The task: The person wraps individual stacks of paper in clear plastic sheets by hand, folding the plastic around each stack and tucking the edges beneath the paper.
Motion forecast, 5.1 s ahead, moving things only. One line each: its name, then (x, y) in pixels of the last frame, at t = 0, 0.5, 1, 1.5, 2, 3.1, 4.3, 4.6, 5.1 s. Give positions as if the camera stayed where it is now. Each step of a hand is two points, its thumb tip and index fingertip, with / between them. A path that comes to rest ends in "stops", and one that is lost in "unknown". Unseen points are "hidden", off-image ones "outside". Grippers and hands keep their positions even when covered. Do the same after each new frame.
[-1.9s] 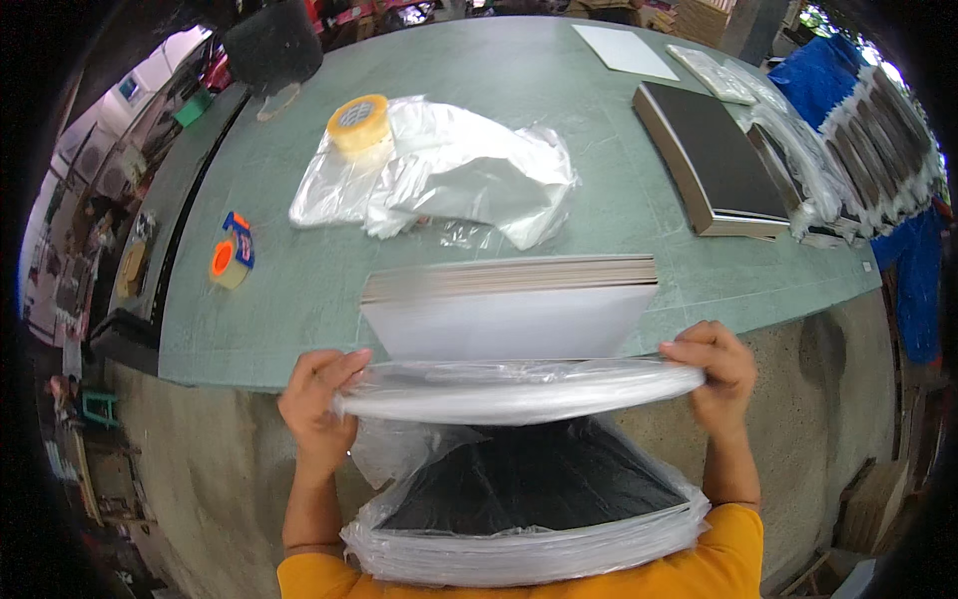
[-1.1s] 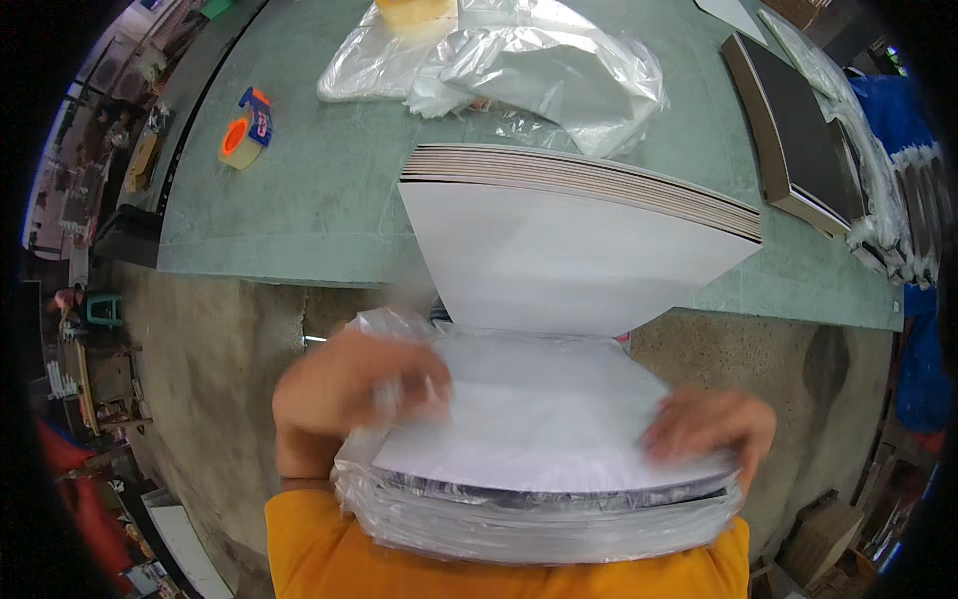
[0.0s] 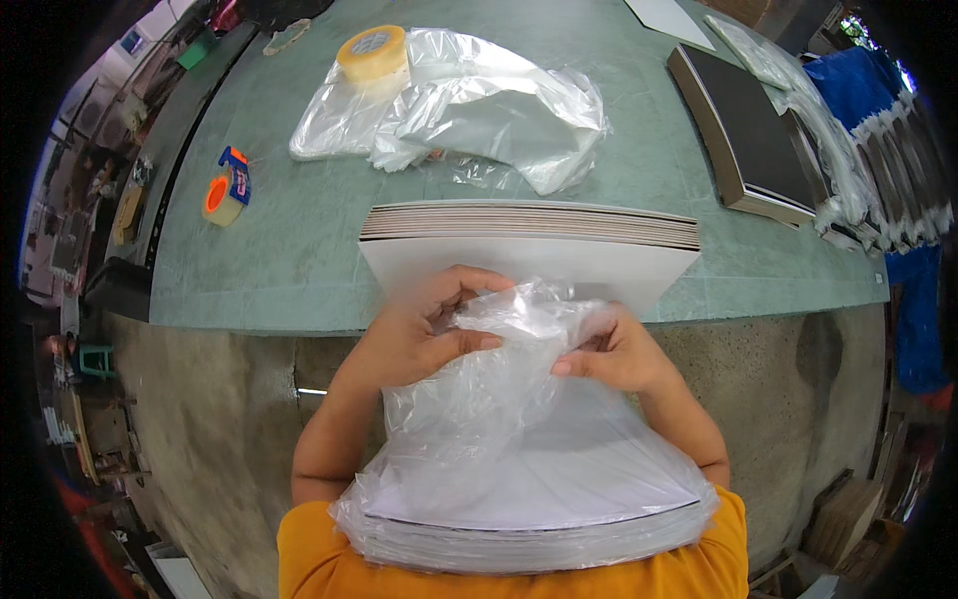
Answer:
bunch of clear plastic bags: (486, 367) (494, 345) (491, 362) (510, 337) (520, 352) (501, 397) (543, 394) (520, 374) (505, 367)
left hand: (496, 352)/(503, 288) (439, 327)/(440, 287) (533, 383)/(528, 352) (490, 328)/(478, 320) (501, 325)/(485, 325) (510, 374)/(487, 361) (505, 384)/(511, 396) (475, 451)/(477, 426) (456, 471)/(448, 464)
right hand: (559, 386)/(543, 350) (647, 320)/(634, 296) (551, 380)/(548, 318) (592, 375)/(601, 313) (572, 376)/(588, 374) (538, 325)/(547, 332) (638, 423)/(592, 433) (623, 389)/(632, 376) (650, 347)/(655, 330)

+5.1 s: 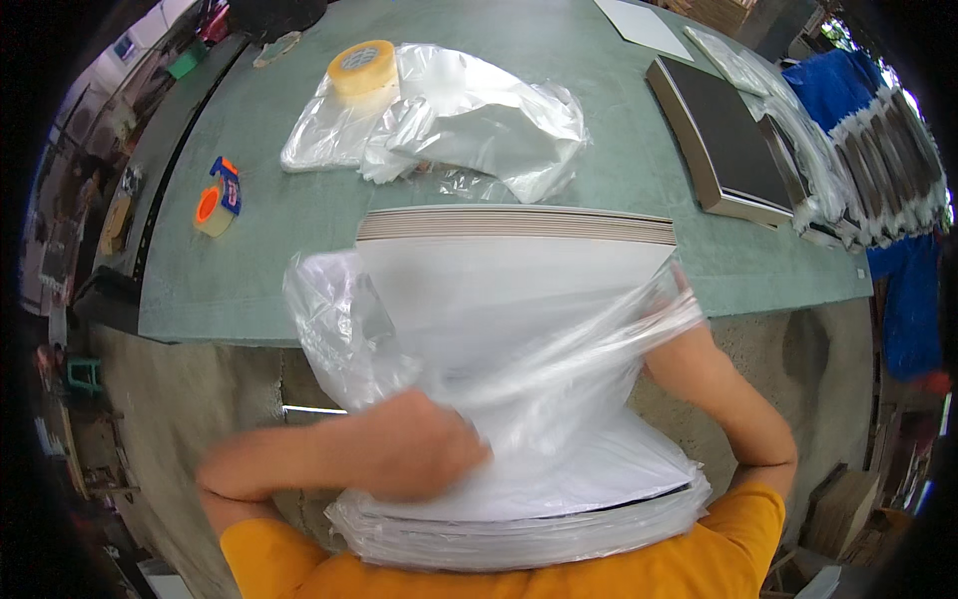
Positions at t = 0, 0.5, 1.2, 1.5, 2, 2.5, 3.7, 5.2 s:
black and white paper board: (512, 294) (512, 294) (513, 398) (517, 430) (519, 454) (516, 463) stops
bunch of clear plastic bags: (494, 367) (445, 307) (486, 389) (374, 421) (370, 383) (492, 331) (463, 286) (541, 346)
left hand: (450, 468)/(442, 461) (314, 268)/(303, 227) (372, 389)/(387, 361) (417, 385)/(416, 378) (489, 407)/(488, 403) (504, 315)/(492, 237) (554, 371)/(551, 322) (502, 331)/(501, 346)
right hand: (632, 345)/(636, 329) (669, 310)/(662, 274) (638, 376)/(629, 367) (584, 372)/(583, 370) (539, 413)/(527, 399) (513, 390)/(506, 372) (524, 348)/(543, 346) (584, 319)/(563, 342)

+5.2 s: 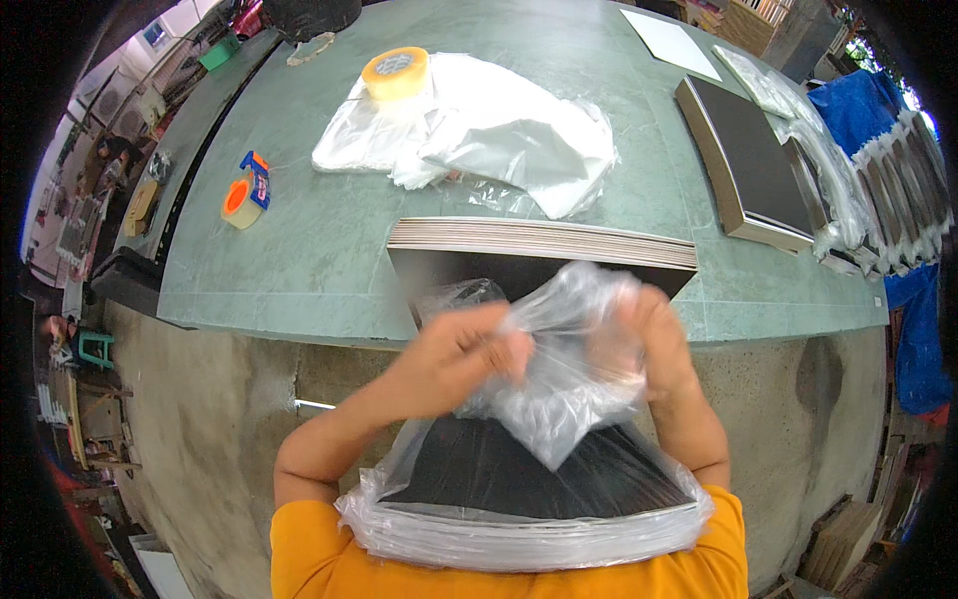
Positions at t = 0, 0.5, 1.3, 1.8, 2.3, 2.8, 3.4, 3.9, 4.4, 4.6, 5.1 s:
black and white paper board: (536, 288) (536, 288) (536, 288) (530, 361) (538, 395) (515, 442) (532, 477) stops
bunch of clear plastic bags: (561, 359) (523, 376) (561, 353) (529, 356) (400, 421) (397, 390) (504, 346) (534, 365) (575, 387) (518, 424) (544, 367)
left hand: (526, 343)/(523, 358) (496, 463)/(507, 448) (426, 405)/(417, 394) (370, 321)/(397, 275) (435, 387)/(441, 385) (447, 478)/(468, 471) (502, 297)/(520, 250) (540, 357)/(544, 331) (464, 393)/(465, 378) (408, 362)/(444, 359) (457, 404)/(445, 396)
right hand: (605, 336)/(583, 357) (570, 442)/(576, 419) (711, 311)/(717, 289) (698, 357)/(699, 322) (600, 393)/(598, 390) (657, 503)/(598, 507) (539, 391)/(526, 369) (550, 387)/(548, 365) (650, 349)/(594, 342) (620, 468)/(595, 454) (627, 423)/(620, 386)

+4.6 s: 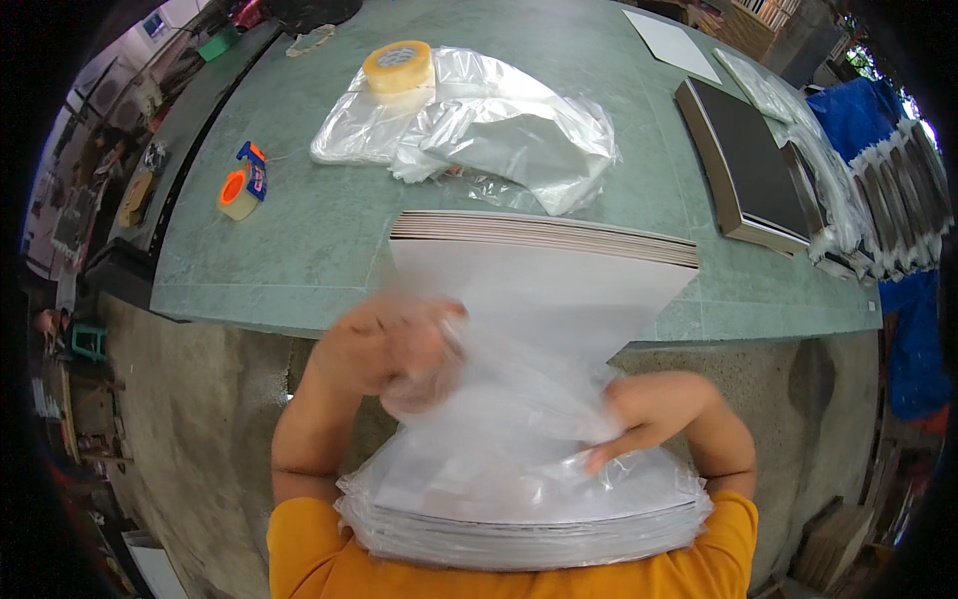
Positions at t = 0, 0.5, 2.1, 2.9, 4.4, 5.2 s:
black and white paper board: (539, 299) (539, 299) (526, 391) (525, 464) (523, 453) (523, 453)
bunch of clear plastic bags: (516, 419) (542, 363) (529, 394) (526, 466) (523, 453) (523, 453)
bunch of clear plastic bags: hidden hidden hidden hidden (526, 90) (482, 330)
left hand: (410, 355)/(446, 352) (456, 398)/(444, 390) (359, 369)/(384, 322) (480, 425)/(496, 408) (470, 72)/(490, 60) (431, 289)/(445, 286)
right hand: (619, 464)/(594, 450) (624, 420)/(617, 383) (703, 384)/(699, 371) (542, 439)/(520, 426) (537, 402)/(525, 397) (607, 319)/(513, 302)

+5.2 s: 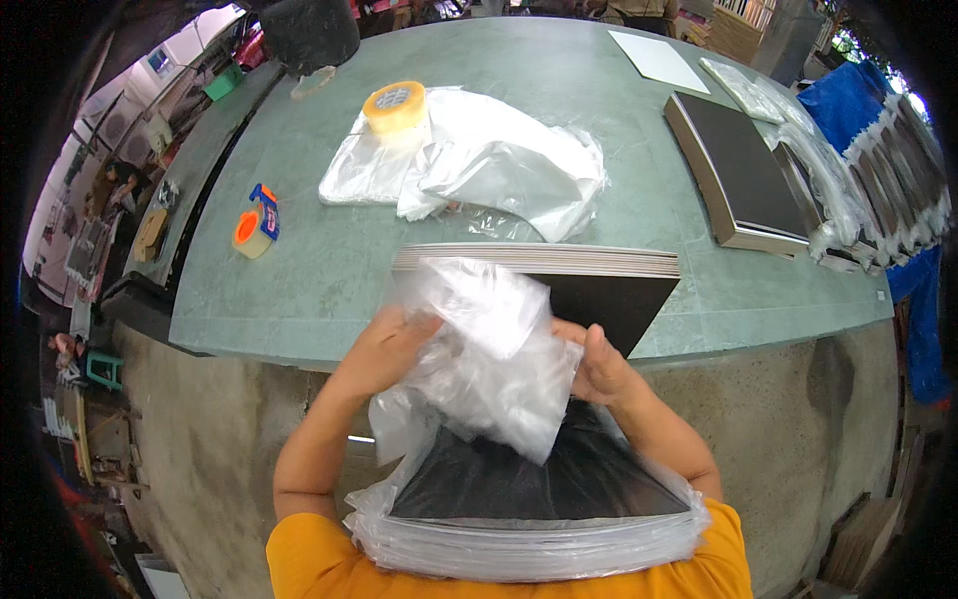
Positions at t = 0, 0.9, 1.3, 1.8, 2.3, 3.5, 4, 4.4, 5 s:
bunch of clear plastic bags: (479, 356) (532, 349) (452, 370) (498, 381) (506, 374) (557, 371) (508, 416) (519, 435) (537, 393)
left hand: (431, 321)/(445, 318) (535, 371)/(541, 335) (270, 325)/(265, 318) (383, 320)/(378, 326) (424, 341)/(417, 345) (511, 364)/(519, 363) (471, 378)/(499, 368) (436, 499)/(451, 480) (425, 435)/(422, 428)
right hand: (591, 338)/(506, 329) (564, 343)/(541, 337) (613, 372)/(610, 378) (616, 360)/(601, 372) (608, 343)/(582, 358) (600, 329)/(577, 330) (598, 470)/(587, 474) (605, 453)/(604, 423) (679, 334)/(676, 324)

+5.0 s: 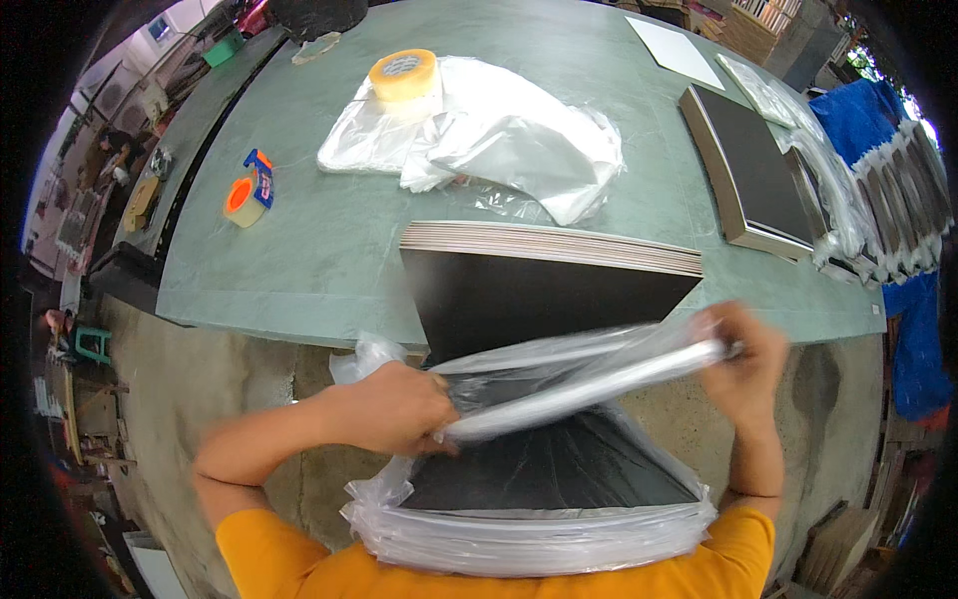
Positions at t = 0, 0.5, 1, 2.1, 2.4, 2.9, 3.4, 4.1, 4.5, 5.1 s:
black and white paper board: (539, 305) (539, 305) (543, 384) (533, 472) (543, 483) stops
bunch of clear plastic bags: (554, 382) (538, 346) (538, 386) (384, 381) (588, 316) (506, 370) (499, 368) (510, 373) (468, 334) (506, 393)
left hand: (428, 418)/(425, 411) (390, 313)/(430, 266) (395, 361)/(402, 321) (510, 396)/(510, 390) (573, 375)/(566, 250) (477, 335)/(474, 252) (544, 411)/(581, 342) (556, 422)/(557, 390) (377, 298)/(350, 284) (534, 349)/(532, 365)
right hand: (702, 334)/(700, 324) (704, 348)/(695, 304) (715, 397)/(712, 374) (557, 418)/(561, 406) (551, 380)/(549, 317) (609, 402)/(558, 352) (550, 401)/(560, 406) (571, 382)/(580, 391) (586, 411)/(595, 411) (543, 457)/(515, 445)

